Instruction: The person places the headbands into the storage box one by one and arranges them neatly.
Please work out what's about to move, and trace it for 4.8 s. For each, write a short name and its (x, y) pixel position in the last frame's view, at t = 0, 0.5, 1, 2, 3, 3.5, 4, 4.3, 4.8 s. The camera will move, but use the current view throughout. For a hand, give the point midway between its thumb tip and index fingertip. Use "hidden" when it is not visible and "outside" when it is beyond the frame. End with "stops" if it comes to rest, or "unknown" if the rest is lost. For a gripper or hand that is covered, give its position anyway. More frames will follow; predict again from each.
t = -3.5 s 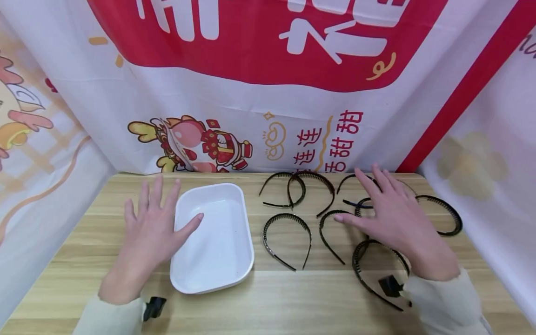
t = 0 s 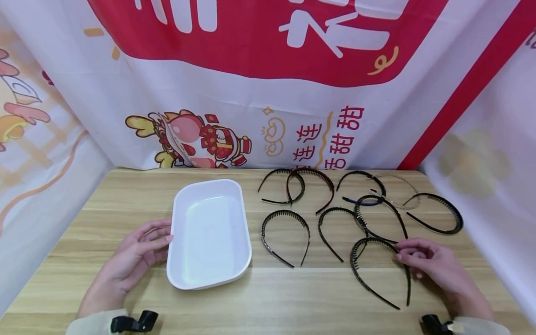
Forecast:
black toothed headband: (380, 268) (381, 267) (382, 265) (346, 234) (280, 217) (251, 214) (229, 217) (224, 221) (219, 222)
right hand: (391, 250) (392, 250) (391, 250) (359, 220) (298, 206) (271, 203) (246, 202) (238, 204) (228, 203)

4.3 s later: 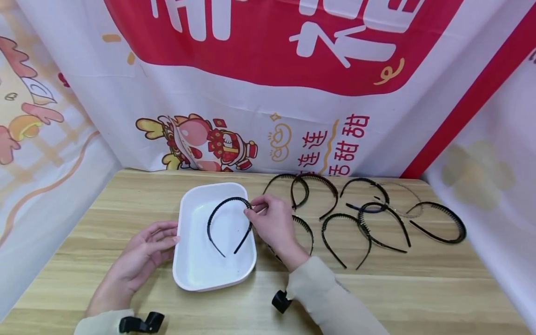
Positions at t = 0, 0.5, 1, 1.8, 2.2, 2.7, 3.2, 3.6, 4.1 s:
black toothed headband: (230, 223) (225, 225) (214, 226) (211, 226) (211, 225) (212, 226) (213, 227) (216, 232) (217, 233)
right hand: (244, 207) (234, 206) (226, 208) (227, 210) (227, 211) (228, 210) (229, 210) (229, 209) (237, 202)

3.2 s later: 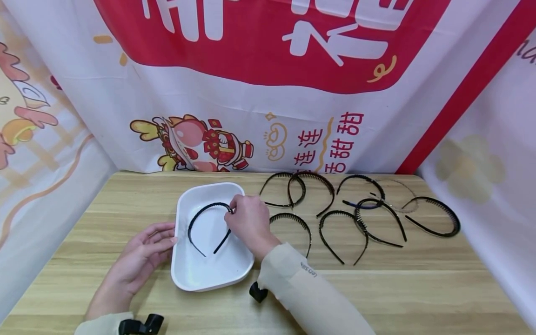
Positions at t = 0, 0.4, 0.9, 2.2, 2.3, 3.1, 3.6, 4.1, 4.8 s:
right hand: (227, 210) (226, 209) (234, 202) (301, 221) (303, 222) (303, 231) stops

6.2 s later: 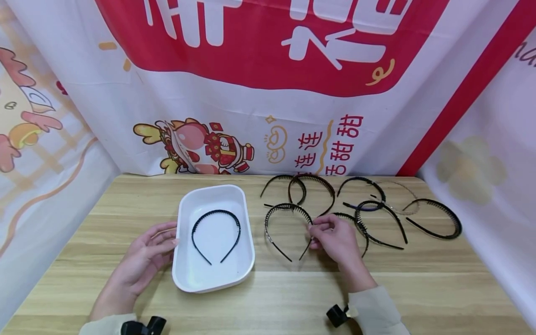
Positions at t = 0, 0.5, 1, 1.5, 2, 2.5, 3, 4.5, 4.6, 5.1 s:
black toothed headband with silver trim: (289, 230) (289, 230) (290, 228) (287, 221) (269, 215) (246, 214) (229, 216) (215, 224) stops
right hand: (306, 224) (306, 224) (306, 223) (305, 217) (287, 211) (265, 209) (249, 208) (229, 213) stops

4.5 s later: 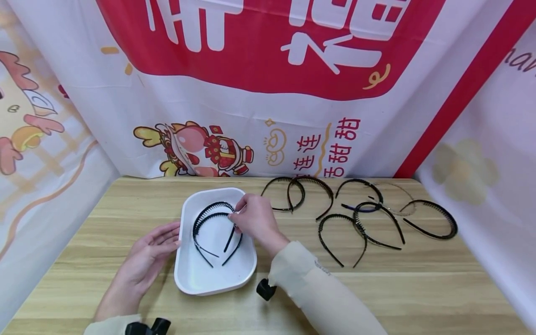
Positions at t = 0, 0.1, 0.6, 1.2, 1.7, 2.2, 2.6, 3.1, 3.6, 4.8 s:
right hand: (229, 215) (229, 214) (228, 216) (229, 216) (231, 218) (233, 220) (235, 218) (235, 222) (235, 223) (246, 215)

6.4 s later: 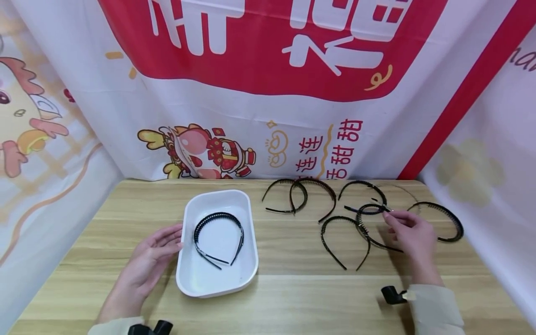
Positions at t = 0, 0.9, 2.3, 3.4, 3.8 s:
glossy black toothed headband: (381, 227) (381, 227) (379, 226) (371, 216) (359, 214)
right hand: (380, 214) (402, 226) (398, 228) (387, 220) (375, 219)

